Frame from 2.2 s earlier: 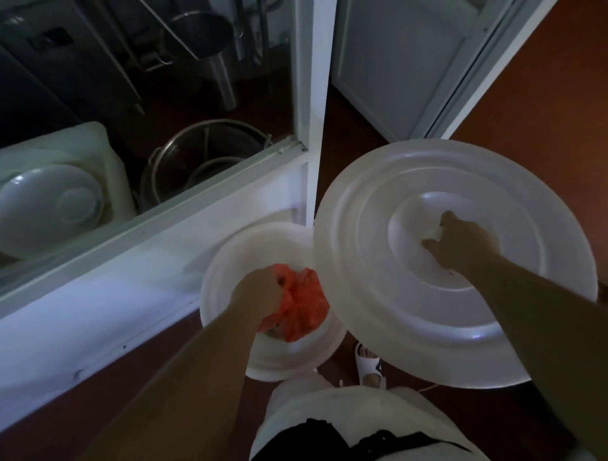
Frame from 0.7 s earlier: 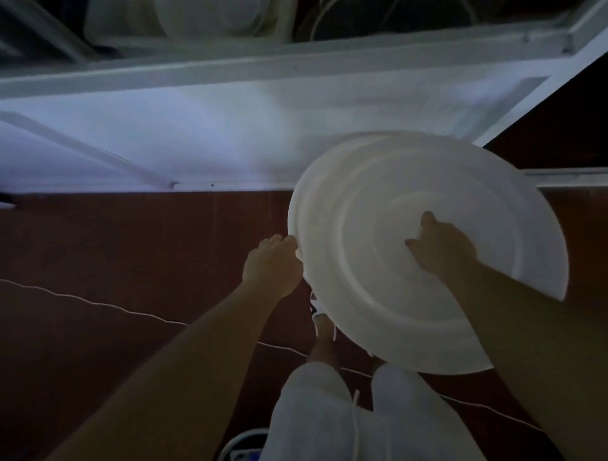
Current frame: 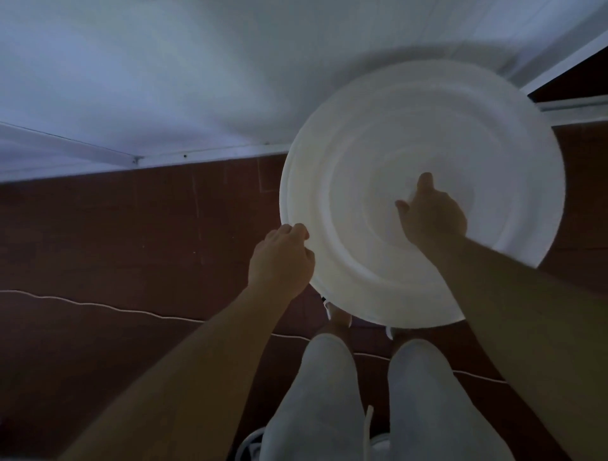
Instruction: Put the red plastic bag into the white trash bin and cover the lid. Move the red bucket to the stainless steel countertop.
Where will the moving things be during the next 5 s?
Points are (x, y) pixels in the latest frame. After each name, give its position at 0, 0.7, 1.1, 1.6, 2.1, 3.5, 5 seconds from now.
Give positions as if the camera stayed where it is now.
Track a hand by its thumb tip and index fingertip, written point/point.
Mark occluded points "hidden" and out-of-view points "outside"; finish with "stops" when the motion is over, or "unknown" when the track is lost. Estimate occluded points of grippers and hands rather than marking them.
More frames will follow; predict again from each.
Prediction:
left hand: (304, 246)/(304, 233) (307, 257)/(307, 243) (373, 293)/(372, 265) unknown
right hand: (403, 201)/(427, 181) (410, 224)/(424, 190) (533, 304)/(540, 271) unknown

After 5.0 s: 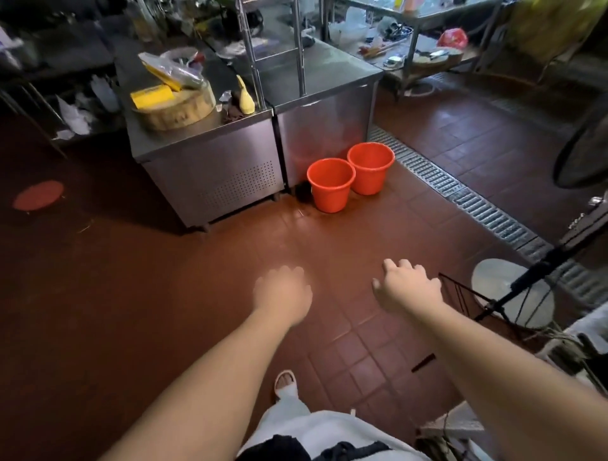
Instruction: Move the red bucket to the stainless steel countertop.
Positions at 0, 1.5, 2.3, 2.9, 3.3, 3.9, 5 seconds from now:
left hand: (307, 285)/(297, 279) (445, 101)/(440, 102) (485, 67)/(479, 70) (435, 60)/(428, 64) (400, 64)/(394, 69) (393, 89)/(389, 97) (376, 169)/(375, 177)
right hand: (375, 277)/(387, 273) (492, 111)/(500, 118) (519, 76)/(521, 81) (464, 52)/(461, 56) (422, 53)/(420, 57) (391, 75)/(387, 80) (372, 143)/(371, 145)

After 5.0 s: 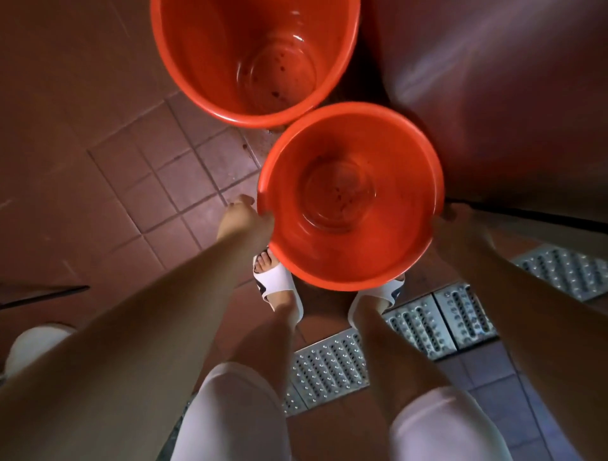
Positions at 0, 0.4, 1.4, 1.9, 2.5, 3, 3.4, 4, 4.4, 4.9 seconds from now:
left hand: (264, 206)/(252, 201) (257, 218)/(264, 221) unknown

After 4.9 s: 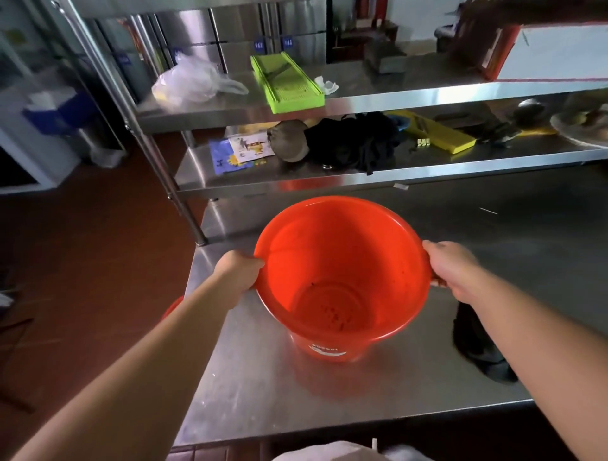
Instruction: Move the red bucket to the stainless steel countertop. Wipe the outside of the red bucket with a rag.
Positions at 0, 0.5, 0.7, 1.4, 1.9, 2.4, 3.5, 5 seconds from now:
red plastic bucket: (342, 276) (342, 269) (342, 269) (354, 265) (336, 260) (345, 259) (340, 257) (336, 261)
dark gray rag: (482, 344) (482, 344) (482, 344) (483, 326) (456, 294) (403, 257) (402, 293) (401, 271)
left hand: (262, 263)/(262, 269) (362, 273)/(364, 273) (405, 272)/(396, 270) (427, 276)/(418, 281) (358, 224)/(360, 235) (339, 205)/(337, 222) (334, 183)/(319, 210) (313, 181)/(308, 204)
right hand: (427, 241)/(419, 258) (472, 276)/(466, 288) (483, 311)/(490, 306) (473, 340)/(478, 322) (455, 281)/(448, 271) (401, 237)/(392, 226) (412, 276)/(405, 275) (405, 259)/(404, 251)

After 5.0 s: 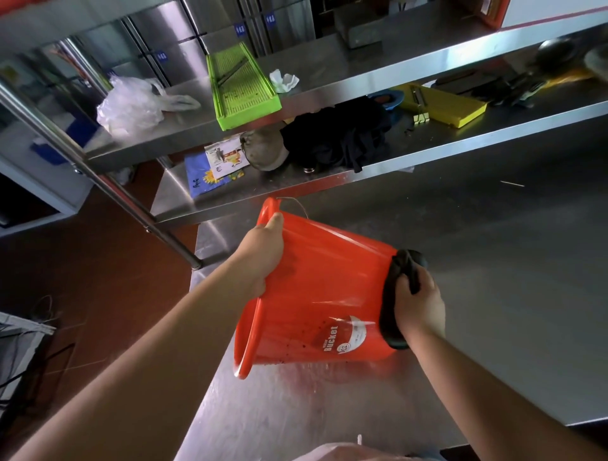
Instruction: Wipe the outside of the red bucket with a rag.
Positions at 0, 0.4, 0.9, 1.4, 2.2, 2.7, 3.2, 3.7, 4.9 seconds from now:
red plastic bucket: (321, 293) (326, 306) (329, 303) (316, 302) (322, 304) (325, 303) (324, 301) (325, 298) (316, 294)
dark gray rag: (399, 297) (409, 298) (327, 259) (397, 292) (389, 284) (340, 264) (416, 306) (415, 287) (401, 313)
left hand: (274, 210)/(279, 232) (291, 224)/(300, 226) (291, 216)/(304, 228) (270, 210)/(282, 232) (290, 214)/(298, 231) (291, 208)/(297, 231) (279, 206)/(286, 232) (287, 211)/(295, 226) (270, 204)/(270, 231)
right hand: (404, 278)/(404, 266) (415, 267)/(413, 265) (301, 252)/(294, 225) (400, 281)/(400, 264) (388, 255)/(380, 247) (332, 267)/(329, 244) (424, 280)/(416, 280) (421, 269)/(417, 258) (413, 292)/(413, 285)

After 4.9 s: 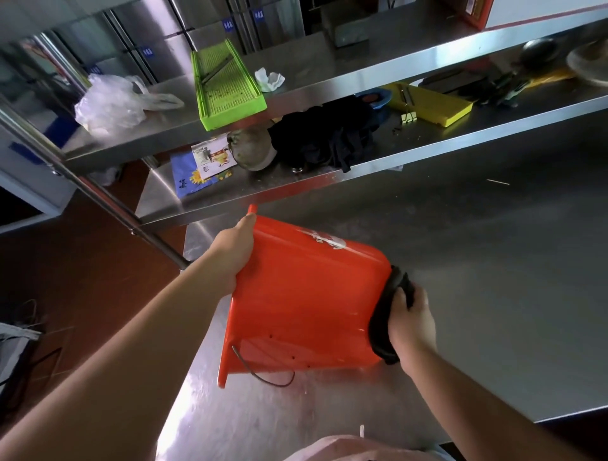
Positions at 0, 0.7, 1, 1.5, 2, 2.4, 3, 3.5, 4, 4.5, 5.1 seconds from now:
red plastic bucket: (304, 297) (313, 300) (339, 301) (330, 292) (305, 308) (303, 314) (305, 318) (301, 312) (318, 314) (301, 309) (302, 289)
dark gray rag: (389, 314) (375, 273) (320, 263) (417, 287) (397, 322) (388, 301) (311, 270) (396, 312) (322, 249) (333, 310) (339, 267)
left hand: (256, 206)/(257, 233) (276, 215)/(279, 220) (276, 221)/(291, 233) (273, 216)/(286, 232) (277, 217)/(284, 234) (267, 229)/(274, 238) (268, 218)/(276, 244) (270, 217)/(279, 246) (283, 223)/(290, 244) (262, 213)/(267, 224) (296, 225)/(305, 240)
right hand: (401, 293)/(401, 285) (355, 266)/(358, 245) (291, 272)/(284, 243) (410, 295)/(417, 274) (407, 285)/(404, 285) (386, 278)/(386, 264) (283, 277)/(285, 248) (397, 289)/(397, 275) (299, 212)/(298, 212) (324, 297)/(331, 281) (336, 236)/(331, 232)

